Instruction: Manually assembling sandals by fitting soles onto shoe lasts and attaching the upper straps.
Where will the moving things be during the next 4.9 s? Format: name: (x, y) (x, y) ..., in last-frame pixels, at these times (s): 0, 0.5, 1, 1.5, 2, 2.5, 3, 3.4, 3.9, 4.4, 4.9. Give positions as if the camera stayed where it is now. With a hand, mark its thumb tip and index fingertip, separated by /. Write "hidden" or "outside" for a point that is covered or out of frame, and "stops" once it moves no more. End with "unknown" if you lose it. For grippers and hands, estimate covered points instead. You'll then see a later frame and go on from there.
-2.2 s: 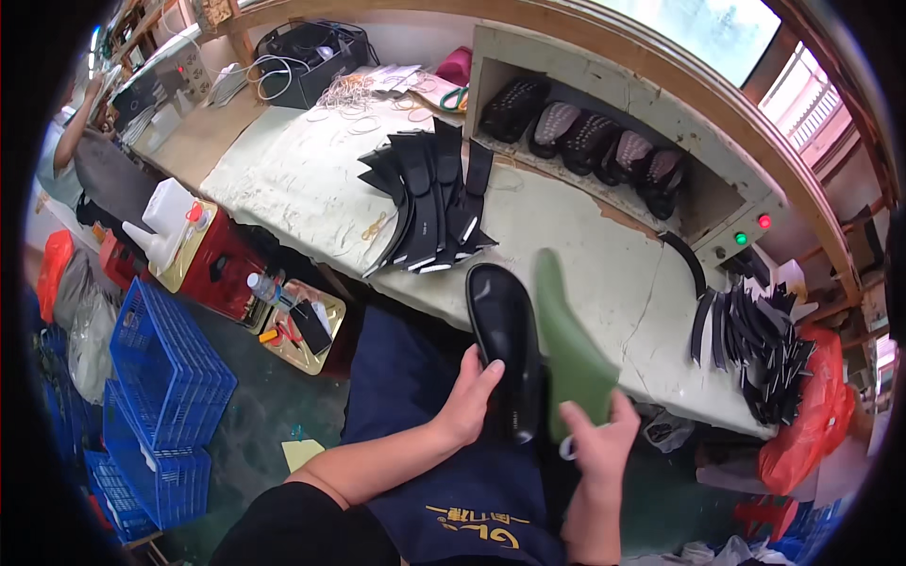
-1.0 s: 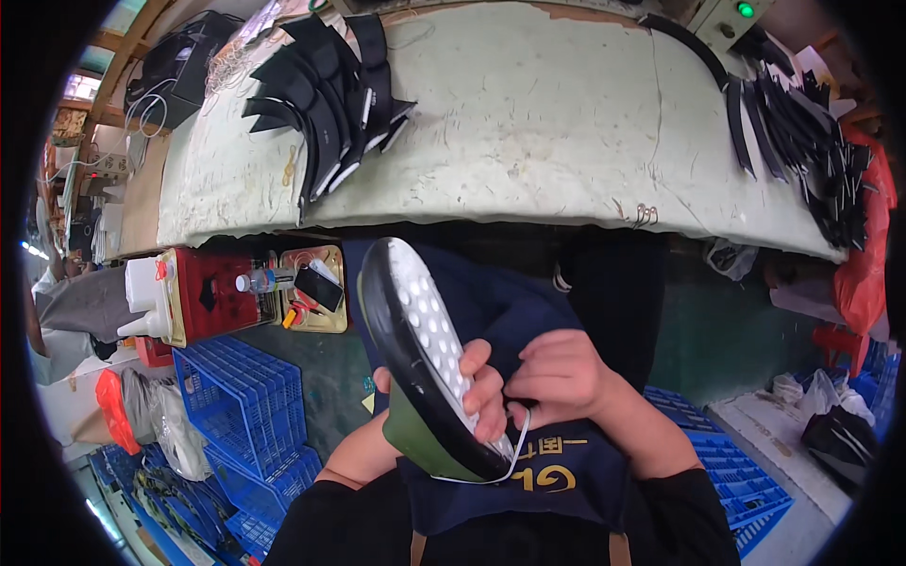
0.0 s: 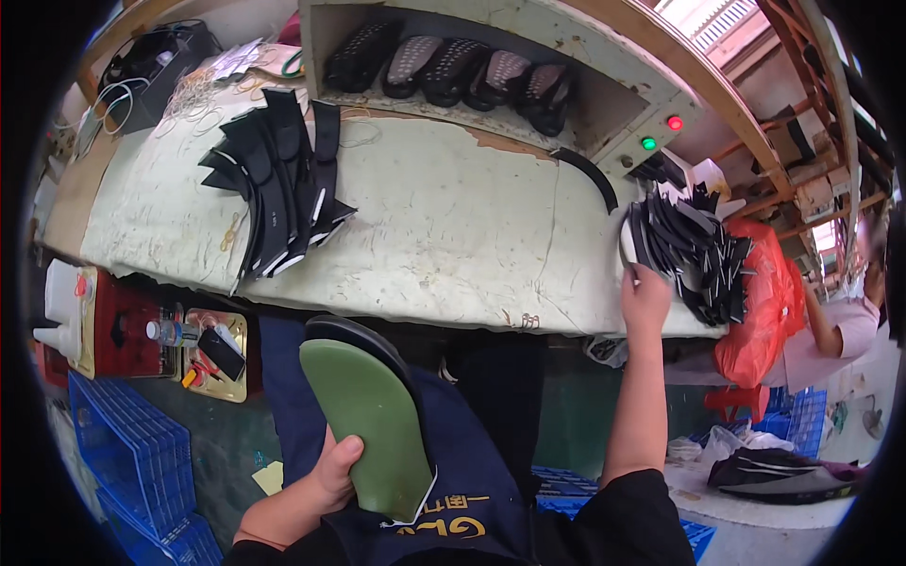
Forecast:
green shoe last: (368, 424) (405, 406) (396, 412) (361, 498) (357, 512) (326, 459) (453, 476) (484, 474) (485, 509) (473, 512) (461, 516)
black sole with white studded underside: (375, 344) (423, 325) (425, 350) (341, 415) (342, 438) (370, 453) (436, 425) (489, 398) (497, 432) (491, 446) (485, 461)
plain gray strap with black backing: (630, 243) (530, 286) (400, 429) (367, 477) (388, 503) (412, 513) (393, 419) (488, 436) (510, 479) (502, 488) (499, 489)
left hand: (358, 438)/(392, 411) (397, 415)/(407, 381) (394, 448)/(413, 407) (314, 464)/(380, 439) (375, 462)/(382, 461) (388, 479)/(402, 458) (431, 420)/(459, 408) (468, 436)/(460, 431) (500, 494)/(476, 486) (489, 486)/(442, 470) (497, 490)/(451, 464)
right hand: (626, 277)/(631, 269) (601, 357)/(589, 341) (482, 412)/(480, 403) (414, 489)/(424, 480) (410, 504)/(427, 499) (408, 495)/(441, 468) (415, 384)/(437, 329) (485, 374)/(514, 368) (513, 415)/(527, 401) unknown

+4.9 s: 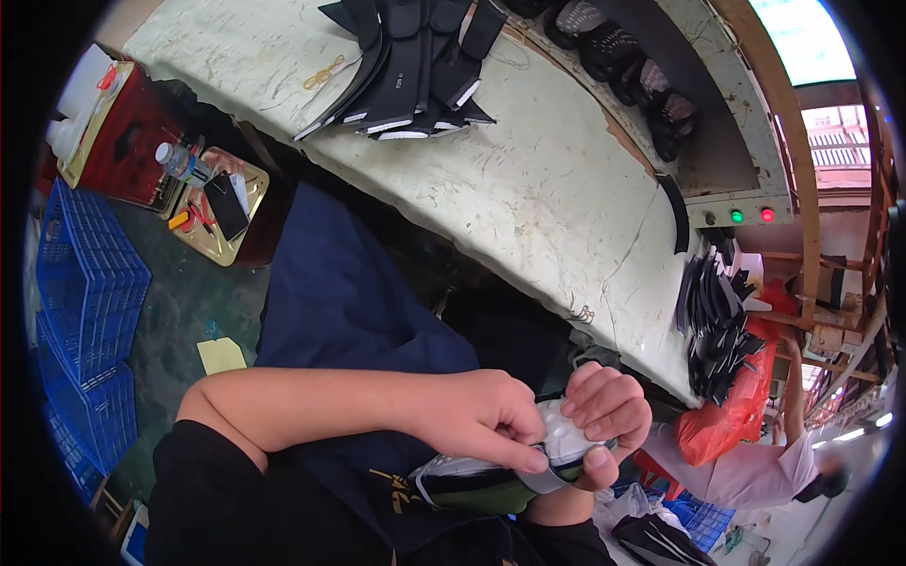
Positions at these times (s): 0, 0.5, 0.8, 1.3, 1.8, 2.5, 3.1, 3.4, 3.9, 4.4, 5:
green shoe last: (495, 498) (500, 492) (491, 370) (408, 333) (394, 326) (425, 420) (385, 346) (364, 378) (370, 405) (376, 433) (354, 425)
black sole with white studded underside: (545, 446) (543, 448) (523, 261) (467, 242) (449, 224) (496, 242) (431, 279) (388, 329) (369, 349) (388, 349) (371, 383)
plain gray strap with black backing: (542, 478) (526, 498) (496, 326) (429, 300) (414, 281) (430, 293) (396, 307) (368, 337) (343, 385) (368, 374) (367, 459)
gray and black buckle strap: hidden hidden hidden hidden (454, 102) (402, 360) (383, 391) (368, 434) (379, 456) (391, 460) (383, 492)
left hand: (531, 477)/(487, 435) (510, 483)/(543, 421) (482, 405)/(491, 354) (366, 370)/(415, 326) (343, 348)/(409, 320) (422, 409)/(450, 360) (365, 372)/(405, 352) (325, 395)/(413, 345) (315, 431)/(408, 347) (341, 427)/(420, 344) (362, 427)/(423, 377)
right hand: (586, 456)/(591, 435) (578, 465)/(586, 443) (553, 273)/(576, 230) (489, 120)/(465, 74) (465, 89)/(425, 74) (428, 398)/(456, 362) (546, 363)/(526, 358) (442, 454)/(446, 450) (432, 467)/(438, 469) (438, 462)/(445, 465) (417, 479)/(437, 464)

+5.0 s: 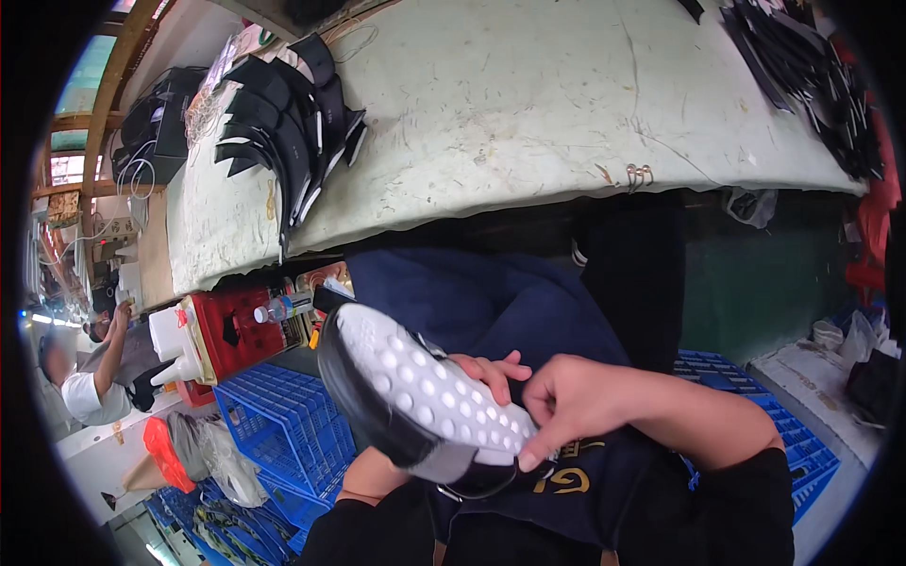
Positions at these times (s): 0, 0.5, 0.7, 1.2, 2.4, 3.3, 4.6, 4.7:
green shoe last: (437, 432) (437, 428) (444, 393) (605, 394) hidden hidden hidden hidden
black sole with white studded underside: (425, 393) (429, 361) (452, 347) (589, 330) (472, 341) (485, 349) (478, 318) (481, 323)
plain gray strap with black backing: (443, 460) (421, 386) (430, 342) (613, 336) (507, 301) (522, 317) (487, 261) (485, 260)
gray and black buckle strap: (478, 485) (465, 452) (461, 430) (635, 464) (551, 406) (548, 416) (524, 388) (522, 386)
left hand: (433, 433)/(481, 363) (452, 413)/(483, 329) (409, 411)/(473, 323) (537, 365)/(531, 269) (496, 399)/(481, 307) (503, 400)/(486, 310) (495, 336)/(474, 284) (491, 331)/(470, 276)
right hand: (528, 460)/(554, 436) (490, 406)/(450, 328) (499, 380)/(482, 298) (652, 360)/(584, 263) (536, 436)/(568, 426) (545, 458)/(572, 458) (500, 416)/(529, 404) (512, 432)/(558, 420)

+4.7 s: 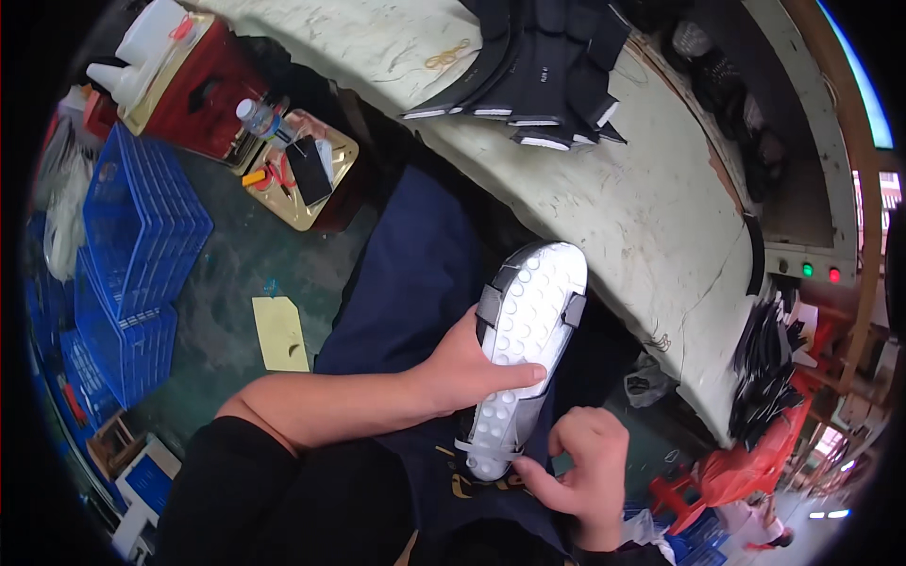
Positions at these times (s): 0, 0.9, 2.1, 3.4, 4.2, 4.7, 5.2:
green shoe last: hidden (571, 377) (683, 234) (685, 261) (685, 261) (686, 266) (560, 288)
black sole with white studded underside: (524, 347) (485, 291) (578, 5) hidden hidden hidden hidden
plain gray strap with black backing: (573, 310) (527, 332) hidden hidden hidden hidden hidden
gray and black buckle strap: (527, 417) (561, 417) (641, 67) hidden hidden hidden hidden
black sole with white studded underside: hidden hidden hidden (752, 104) (606, 268) (556, 267) (620, 251)
left hand: (541, 364)/(533, 301) (536, 418)/(575, 277) outside (465, 297)/(483, 291) (629, 310)/(618, 260) (534, 285)/(529, 235) (533, 242)/(574, 245)
right hand: (518, 455)/(561, 460) (581, 457)/(565, 371) (650, 325)/(688, 316) (735, 157)/(758, 135) (639, 412)/(669, 391) (661, 311)/(676, 302) (539, 417)/(581, 385)

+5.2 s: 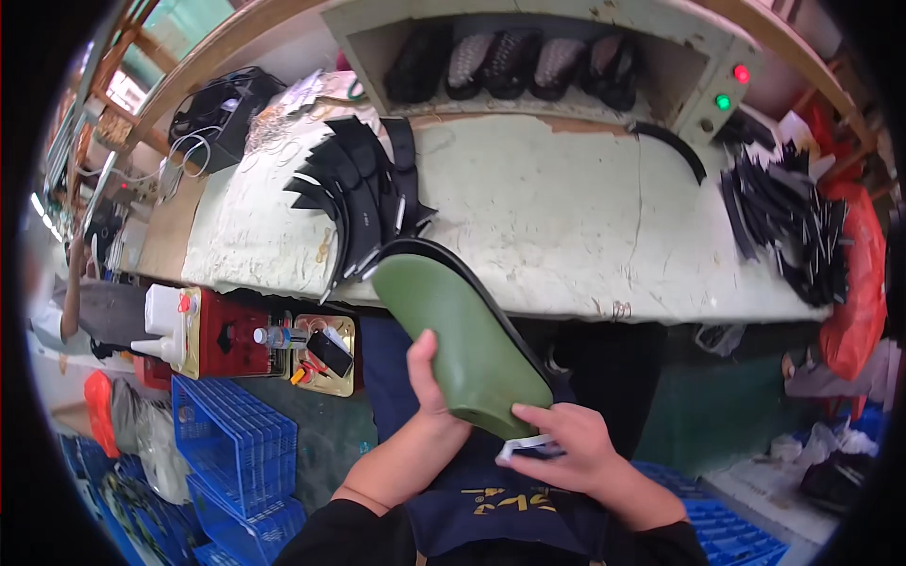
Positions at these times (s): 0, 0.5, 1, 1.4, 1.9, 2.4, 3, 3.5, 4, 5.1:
green shoe last: (460, 347) (431, 412) (415, 482) (427, 404) (460, 383) (484, 461) (449, 445) (437, 454) (427, 497) (475, 444)
black sole with white studded underside: (478, 294) (458, 372) (443, 397) (411, 315) (444, 297) (445, 328) (448, 369) (427, 384) (403, 426) (479, 359)
plain gray strap with black backing: (675, 144) (675, 144) (675, 144) (675, 144) (647, 251) (574, 329) (451, 431) (443, 442) (436, 485) (471, 424)
left hand: (419, 331)/(465, 308) (391, 373)/(455, 356) (372, 443)/(449, 432) (411, 424)/(442, 392) (453, 385)/(481, 366) (490, 418)/(510, 372) (421, 421)/(482, 398) (389, 412)/(446, 408) (439, 437)/(443, 441) (442, 416)/(493, 405)
right hand: (524, 445)/(533, 405) (521, 457)/(510, 437) (523, 475)/(535, 472) (693, 191)/(707, 164) (677, 215)/(666, 200) (451, 397)/(397, 378) (523, 439)/(529, 420) (490, 455)/(499, 448) (460, 493)/(471, 483) (533, 386)/(547, 325)

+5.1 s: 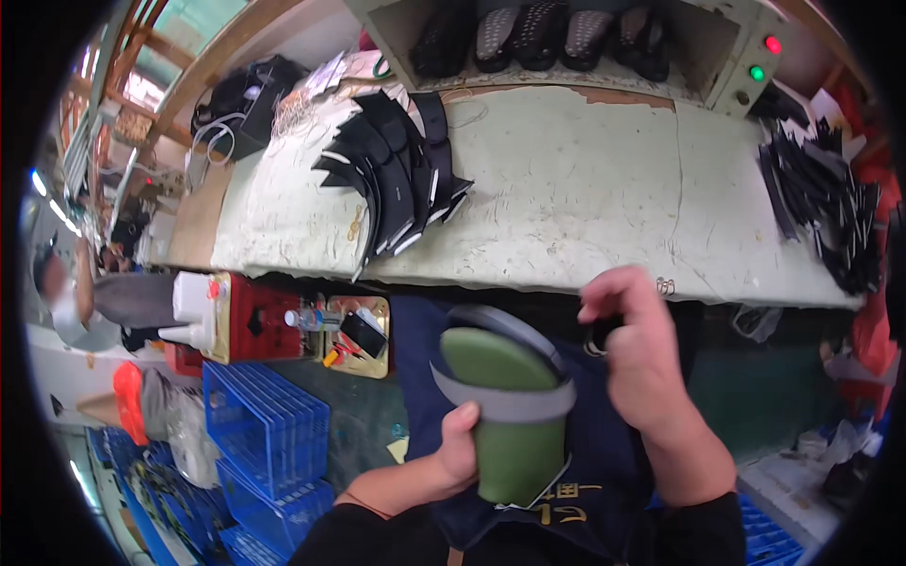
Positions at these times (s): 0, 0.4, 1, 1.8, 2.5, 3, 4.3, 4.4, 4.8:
green shoe last: (510, 424) (563, 436) (570, 443) (570, 478) (497, 503) (502, 381) (512, 384) (503, 389) (485, 399)
black sole with white studded underside: (517, 330) (553, 315) (600, 326) (561, 425) (536, 453) (476, 288) (529, 294) (526, 306) (515, 377)
plain gray strap with black backing: (507, 403) (518, 381) (565, 396) (547, 446) (523, 498) (495, 356) (514, 352) (508, 363) (483, 368)
gray and black buckle strap: hidden hidden hidden hidden hidden hidden (400, 395) (469, 412) (488, 438)
left hand: (477, 394)/(530, 383) (545, 389)/(583, 385) (548, 379)/(532, 389) (554, 494)/(520, 479) (576, 486)/(531, 434) (488, 425)/(519, 366) (477, 430)/(529, 397) (467, 439)/(529, 410) (447, 411)/(512, 382)
right hand: (574, 359)/(589, 296) (533, 341)/(552, 307) (570, 335)/(601, 325) (582, 453)/(601, 416) (546, 510)/(593, 468) (414, 258)/(405, 224) (473, 426)/(472, 393) (515, 432)/(514, 418) (537, 454)/(534, 447)

